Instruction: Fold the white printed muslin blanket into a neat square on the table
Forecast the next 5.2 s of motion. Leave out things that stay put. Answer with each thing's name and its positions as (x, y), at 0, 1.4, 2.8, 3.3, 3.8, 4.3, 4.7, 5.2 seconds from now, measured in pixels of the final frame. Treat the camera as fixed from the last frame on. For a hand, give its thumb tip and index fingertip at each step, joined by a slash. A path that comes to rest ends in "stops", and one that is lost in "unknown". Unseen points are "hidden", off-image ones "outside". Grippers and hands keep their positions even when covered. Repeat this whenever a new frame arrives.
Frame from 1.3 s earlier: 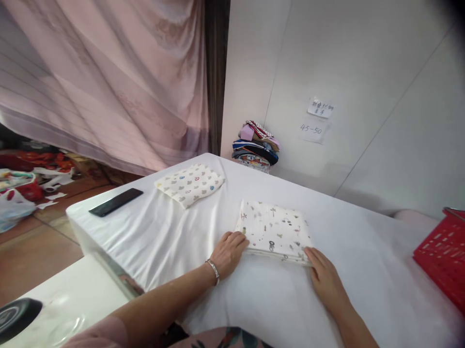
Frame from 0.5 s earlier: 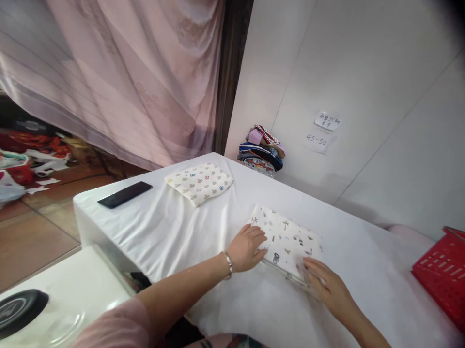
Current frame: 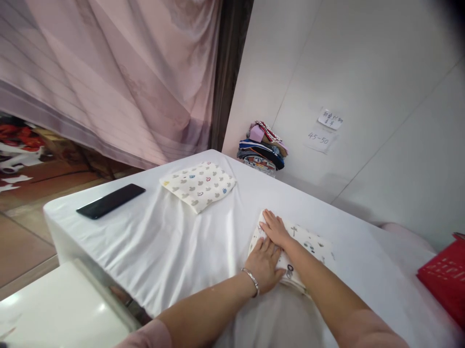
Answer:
white printed muslin blanket: (296, 250) (291, 247) (293, 249) (297, 252) (300, 251) (325, 274) (321, 274) (374, 291)
left hand: (287, 270)/(282, 248) (285, 257)/(281, 246) (280, 235)/(273, 223) (258, 261)/(274, 254) (262, 253)/(278, 246) (275, 250)/(290, 238) (270, 262)/(287, 249) (306, 249)/(307, 216)
right hand: (262, 223)/(263, 212) (306, 240)/(312, 232) (332, 288)/(325, 271) (347, 312)/(328, 285) (357, 304)/(337, 276) (400, 300)/(378, 269) (394, 294)/(373, 263) outside

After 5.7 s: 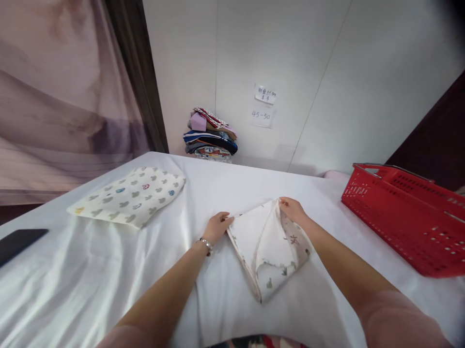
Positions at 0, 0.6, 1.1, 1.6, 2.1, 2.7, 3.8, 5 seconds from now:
left hand: (233, 218)/(231, 215) (233, 219)/(233, 216) (233, 224)/(233, 218) (229, 225)/(233, 217) (231, 223)/(233, 217) (230, 224)/(233, 217) (230, 223)/(232, 215) (229, 222)/(225, 227)
right hand: (280, 204)/(277, 200) (276, 232)/(274, 220) (244, 215)/(241, 208) (241, 227)/(234, 226) (239, 228)/(235, 229) (236, 223)/(230, 221) (236, 224)/(229, 220) (237, 224)/(235, 226)

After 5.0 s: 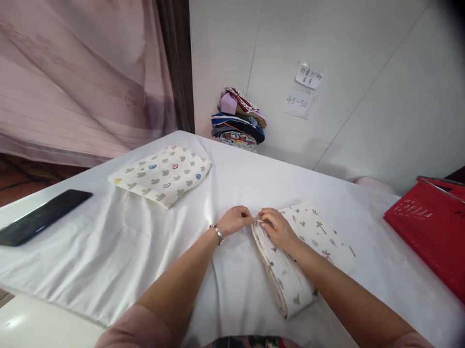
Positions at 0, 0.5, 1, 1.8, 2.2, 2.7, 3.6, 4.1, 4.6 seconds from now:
left hand: (255, 219)/(250, 222) (256, 218)/(254, 223) (257, 217)/(251, 225) (256, 216)/(251, 223) (258, 217)/(249, 222) (252, 217)/(247, 221) (252, 217)/(259, 215) stops
right hand: (264, 222)/(262, 224) (265, 219)/(261, 219) (264, 218)/(258, 216) (262, 218)/(260, 220) (261, 217)/(257, 217) (297, 213)/(293, 206) (296, 207)/(293, 207) (294, 208)/(288, 205) (303, 208)/(312, 198)

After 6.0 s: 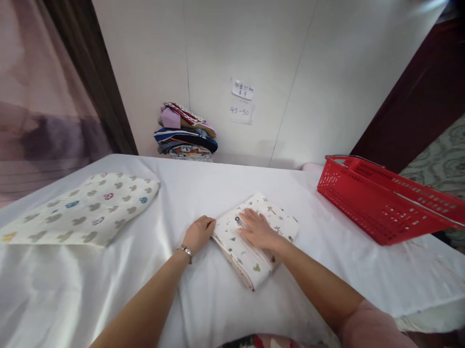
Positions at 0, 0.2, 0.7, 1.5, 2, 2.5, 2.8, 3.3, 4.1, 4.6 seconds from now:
white printed muslin blanket: (256, 238) (256, 235) (259, 236) (255, 238) (256, 241) (258, 235) (250, 204) (235, 205) stops
left hand: (215, 222)/(217, 226) (213, 221)/(216, 225) (232, 233)/(233, 222) (227, 218)/(226, 215) (228, 217)/(227, 220) (228, 222)/(227, 212) (225, 191)/(221, 185) (213, 227)/(219, 220) (229, 223)/(230, 220) (227, 222)/(228, 223)
right hand: (239, 231)/(240, 216) (228, 239)/(230, 220) (239, 235)/(237, 219) (273, 210)/(274, 210) (259, 198)/(258, 193) (271, 192)/(264, 176) (279, 174)/(273, 155) (270, 212)/(262, 206) (262, 217)/(255, 214) (261, 219)/(256, 219)

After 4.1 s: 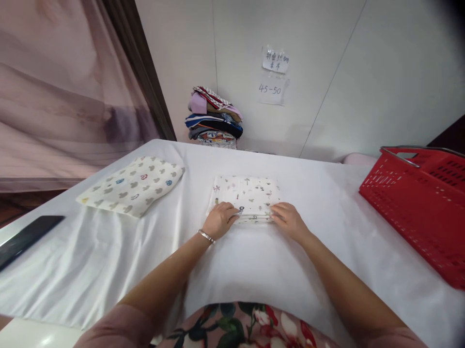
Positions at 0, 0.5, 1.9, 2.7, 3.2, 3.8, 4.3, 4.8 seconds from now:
left hand: (237, 216)/(240, 213) (235, 215)/(237, 215) (223, 215)/(221, 219) (242, 227)/(239, 208) (196, 215)/(197, 222) (211, 211)/(209, 221) (212, 216)/(209, 222) (209, 216)/(208, 216)
right hand: (273, 216)/(267, 211) (273, 217)/(268, 216) (273, 220)/(269, 218) (257, 213)/(254, 204) (252, 225)/(250, 210) (258, 219)/(254, 212) (265, 215)/(260, 211) (270, 211)/(268, 207)

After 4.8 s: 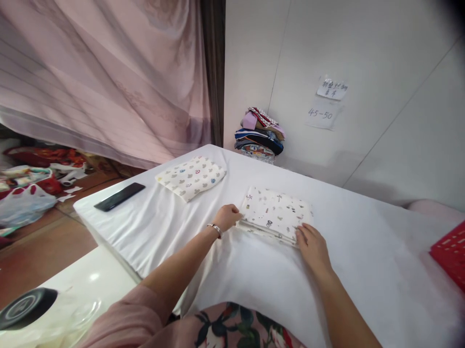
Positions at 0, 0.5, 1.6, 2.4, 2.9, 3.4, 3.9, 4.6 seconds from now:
left hand: (239, 217)/(238, 218) (238, 216)/(237, 213) (264, 203)/(261, 194) (262, 205)/(259, 194) unknown
right hand: (298, 232)/(297, 228) (297, 233)/(296, 229) (271, 220)/(274, 210) unknown

